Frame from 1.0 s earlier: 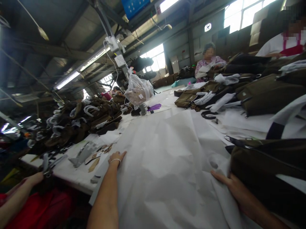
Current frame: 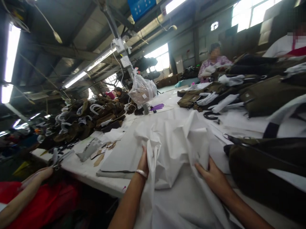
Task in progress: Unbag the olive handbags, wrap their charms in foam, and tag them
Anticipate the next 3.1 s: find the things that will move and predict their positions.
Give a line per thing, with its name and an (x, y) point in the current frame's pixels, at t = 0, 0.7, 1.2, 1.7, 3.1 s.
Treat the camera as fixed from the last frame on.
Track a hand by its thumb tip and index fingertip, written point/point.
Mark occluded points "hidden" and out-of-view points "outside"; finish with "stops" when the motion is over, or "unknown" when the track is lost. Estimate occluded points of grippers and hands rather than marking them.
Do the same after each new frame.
large white stuffing paper sheet: (175, 162) (171, 158) (167, 157) (164, 156) (198, 161)

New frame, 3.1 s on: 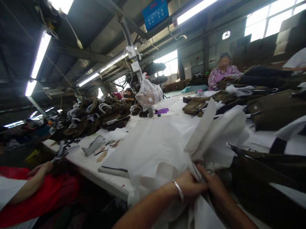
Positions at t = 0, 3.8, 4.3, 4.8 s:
olive handbag with wrapped handles: (270, 188) (270, 188) (270, 188) outside
left hand: (208, 188)/(207, 178) outside (282, 149)/(280, 134) (292, 173)/(279, 153)

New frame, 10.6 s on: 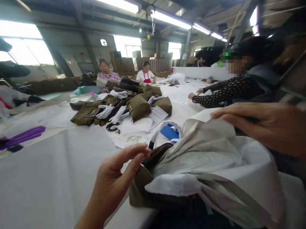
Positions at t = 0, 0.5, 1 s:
large white stuffing paper sheet: (215, 162) (233, 165) (228, 157)
left hand: (142, 155)/(145, 147) (235, 164)/(223, 123) (204, 166)/(217, 135)
right hand: (224, 118)/(212, 114) (283, 174)/(248, 176) (285, 139)/(225, 137)

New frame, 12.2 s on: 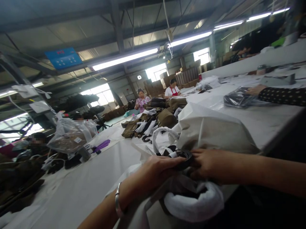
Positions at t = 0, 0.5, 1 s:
large white stuffing paper sheet: (203, 143) (192, 162) (179, 163)

